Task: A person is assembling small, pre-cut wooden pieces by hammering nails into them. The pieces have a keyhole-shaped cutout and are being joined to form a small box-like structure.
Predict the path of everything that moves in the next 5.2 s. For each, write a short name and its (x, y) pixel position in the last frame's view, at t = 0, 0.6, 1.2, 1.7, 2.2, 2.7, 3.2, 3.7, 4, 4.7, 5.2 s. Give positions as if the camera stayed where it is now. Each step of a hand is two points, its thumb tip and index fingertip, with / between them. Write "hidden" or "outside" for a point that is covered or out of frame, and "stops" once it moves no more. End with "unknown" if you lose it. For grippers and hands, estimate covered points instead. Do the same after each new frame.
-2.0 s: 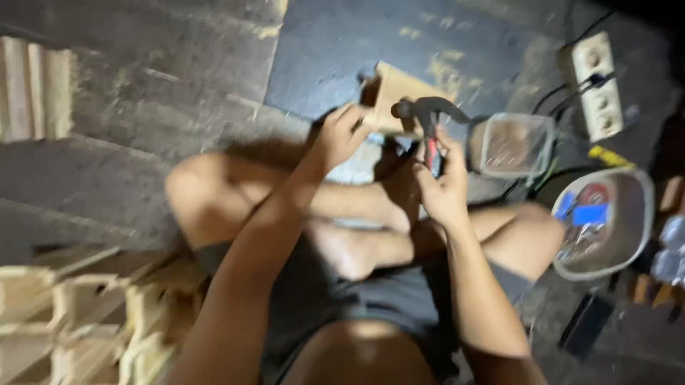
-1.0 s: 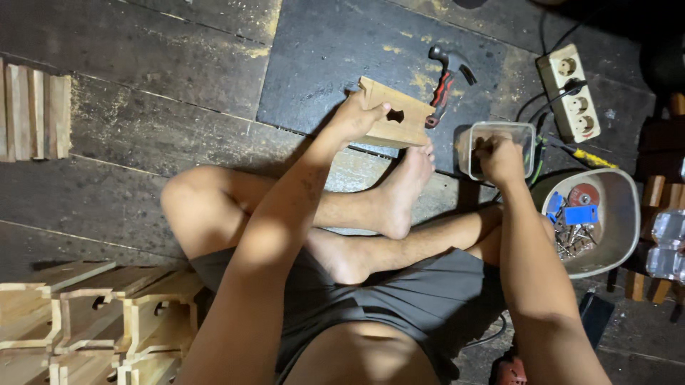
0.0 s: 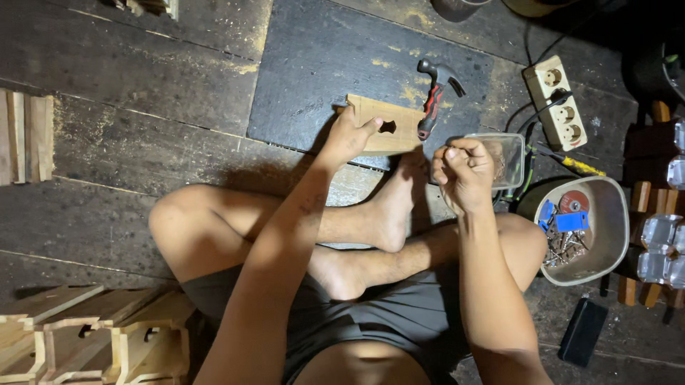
claw hammer with red and black handle: (435, 95) (435, 95) (435, 95) (435, 95) (439, 90) (441, 155) (411, 167) (449, 164) (450, 173) (431, 170) (447, 111)
wooden box with keyhole cutouts: (385, 126) (385, 127) (384, 126) (384, 124) (383, 128) (384, 127) (384, 127) (381, 122) (382, 129) (379, 131) (367, 132)
small nail: (446, 149) (397, 140) (391, 140) (391, 138) hidden hidden hidden hidden hidden hidden hidden
left hand: (379, 119)/(365, 118) (381, 121)/(363, 120) (380, 121)/(363, 119) (382, 120)/(364, 118) (382, 122)/(375, 118) (379, 122)/(369, 118) (378, 122)/(371, 116) (374, 120)/(364, 113) (377, 122)/(368, 116) (377, 123)/(360, 116) (373, 133)/(361, 112)
right hand: (449, 151)/(456, 144) (397, 141)/(398, 144) (392, 142)/(396, 147) (384, 150)/(396, 134) (429, 110)/(433, 104) (423, 187)/(450, 146) (411, 196)/(433, 160) (416, 194)/(456, 171) (415, 187)/(446, 163) (407, 193)/(431, 167) (436, 125)/(459, 106)

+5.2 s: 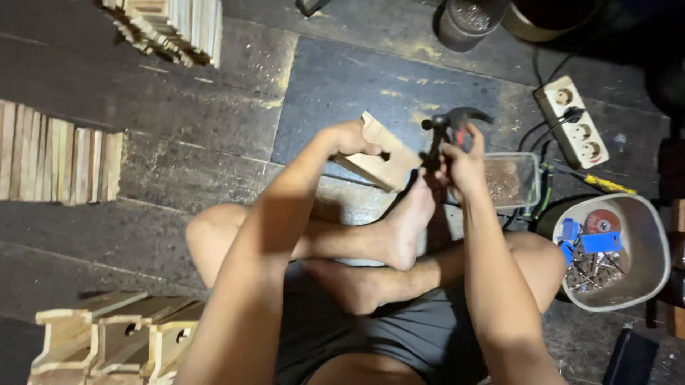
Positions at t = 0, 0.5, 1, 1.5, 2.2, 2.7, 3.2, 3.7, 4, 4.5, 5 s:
claw hammer with red and black handle: (455, 133) (432, 128) (432, 128) (432, 128) (432, 128) (432, 128) (432, 128) (449, 118) (418, 175) (398, 193) (440, 188)
small nail: hidden hidden (493, 171) (479, 192) (389, 167) (382, 173) hidden hidden hidden hidden hidden
left hand: (384, 154)/(374, 136) (389, 171)/(377, 118) (373, 181)/(371, 127) (375, 183)/(377, 132) (377, 183)/(379, 133) (377, 185)/(374, 141) (380, 185)/(379, 131) (383, 183)/(373, 127) (383, 180)/(374, 130) (376, 179)/(374, 129) (381, 181)/(377, 131)
right hand: (444, 146)/(467, 127) (488, 160)/(492, 156) (491, 169)/(491, 171) (475, 186)/(480, 190) (391, 171)/(395, 170) (384, 179)/(384, 177) (436, 138)/(438, 132) (440, 149)/(449, 135) (413, 203)/(422, 171) (404, 217)/(408, 187) (420, 212)/(441, 189)

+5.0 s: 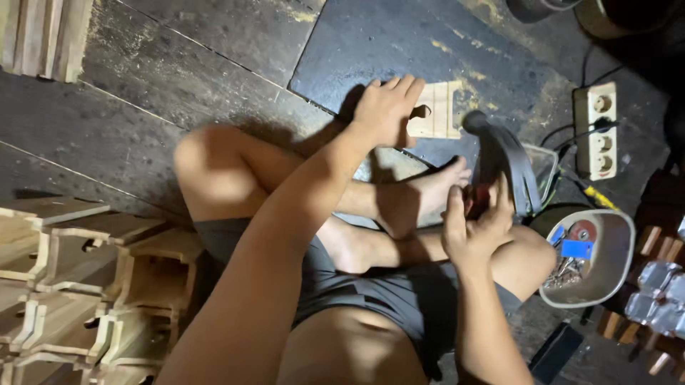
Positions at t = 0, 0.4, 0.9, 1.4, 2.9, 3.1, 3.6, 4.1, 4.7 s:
claw hammer with red and black handle: (490, 169) (454, 161) (472, 165) (455, 161) (465, 132) stops
wooden box with keyhole cutouts: (426, 110) (425, 116) (428, 114) (429, 105) (404, 224) (391, 193) (387, 182) (368, 183) (381, 172)
left hand: (410, 145)/(424, 87) (407, 137)/(425, 87) (413, 135)/(425, 87) (412, 130)/(424, 87) (368, 279)/(375, 161) (374, 218)/(362, 151) (338, 170)/(341, 136) (352, 182)/(370, 167) (354, 162)/(383, 162)
right hand: (452, 188)/(487, 170) (434, 183)/(454, 150) (443, 193)/(463, 163) (428, 192)/(444, 166) (402, 274)/(464, 186) (375, 235)/(450, 180) (410, 233)/(451, 162) (386, 235)/(427, 180) (415, 203)/(446, 158)

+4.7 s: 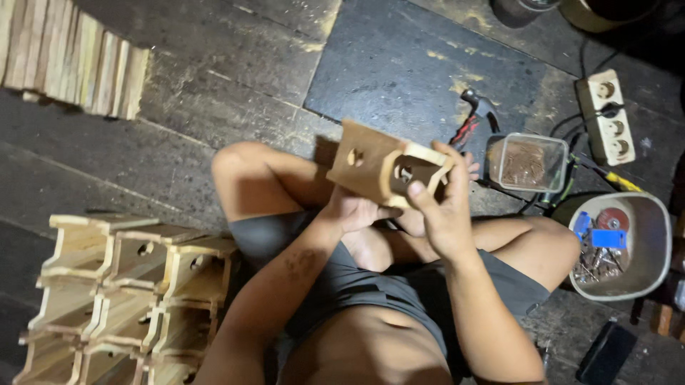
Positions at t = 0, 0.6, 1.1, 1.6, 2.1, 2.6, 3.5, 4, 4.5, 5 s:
wooden box with keyhole cutouts: (387, 168) (153, 102) (103, 182) (114, 191) stops
wooden panel with keyhole cutout: hidden hidden hidden hidden hidden outside outside (352, 64) (354, 55) (353, 55)
wooden panel with keyhole cutout: hidden hidden hidden hidden hidden hidden outside (364, 69) (366, 57) (361, 62)
left hand: (364, 163)/(391, 161) (118, 104)/(103, 86) (119, 187)/(59, 157) (152, 125)/(67, 69) (13, 29)/outside (28, 49)/outside (132, 43)/outside (360, 106)/(342, 46) (370, 89)/(350, 33) outside
right hand: (415, 184)/(442, 143) (392, 223)/(392, 203) (389, 219)/(389, 200) (391, 215)/(391, 198) (408, 210)/(406, 192) (406, 210)/(404, 191) stops

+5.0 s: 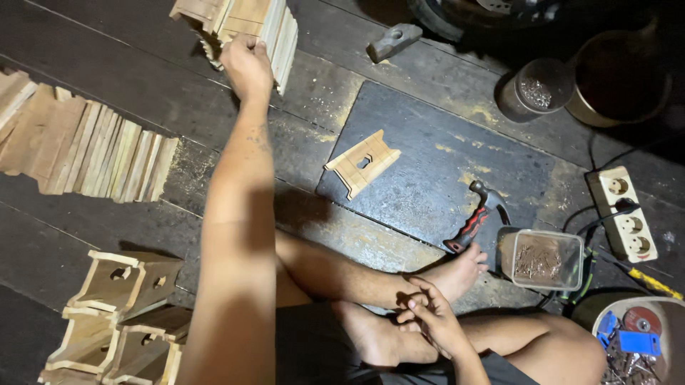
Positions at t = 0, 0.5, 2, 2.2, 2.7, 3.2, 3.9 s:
wooden panel with keyhole cutout: (363, 163) (363, 163) (363, 163) (363, 163) (374, 160) (414, 159) (454, 205)
plain notched wooden panel: (246, 18) (256, 14) (428, 127) (451, 165) (443, 162) (422, 196) (447, 214)
plain notched wooden panel: hidden hidden (429, 135) (449, 171) (450, 165) stops
left hand: (258, 44)/(255, 42) (272, 57)/(253, 49) (404, 156)/(399, 154) (423, 181)/(428, 170) (374, 185)/(367, 138) (408, 190)/(413, 147) (424, 224)/(451, 191)
right hand: (410, 302)/(410, 279) (408, 302)/(408, 279) (402, 305)/(402, 281) (404, 307)/(404, 281) (448, 179)/(462, 146) (444, 207)/(455, 198) (452, 223)/(463, 194)

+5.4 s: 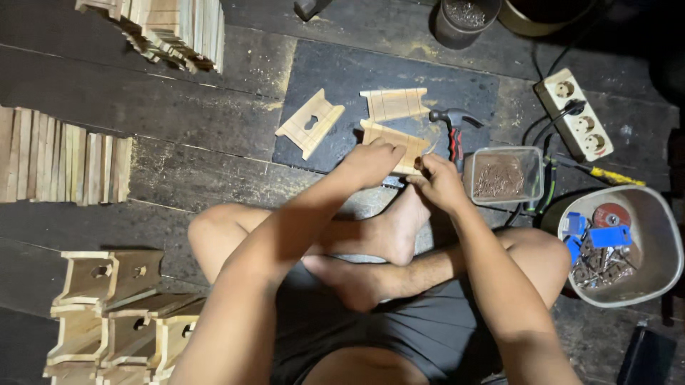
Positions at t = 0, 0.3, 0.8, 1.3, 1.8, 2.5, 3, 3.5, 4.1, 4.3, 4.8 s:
small nail: hidden hidden hidden hidden hidden hidden (488, 173) (418, 163) (411, 168) stops
left hand: (385, 166)/(396, 155) (384, 165)/(389, 158) (385, 168)/(388, 163) (378, 172)/(383, 164) (377, 172)/(382, 167) stops
right hand: (408, 178)/(420, 171) (408, 178)/(418, 172) (413, 181)/(422, 173) (411, 180)/(419, 171) (410, 181)/(419, 170) (484, 174)/(485, 170) (490, 173)/(494, 170) (418, 170)/(421, 161) (414, 171)/(417, 163) (412, 171)/(414, 163) (404, 170)/(412, 170)

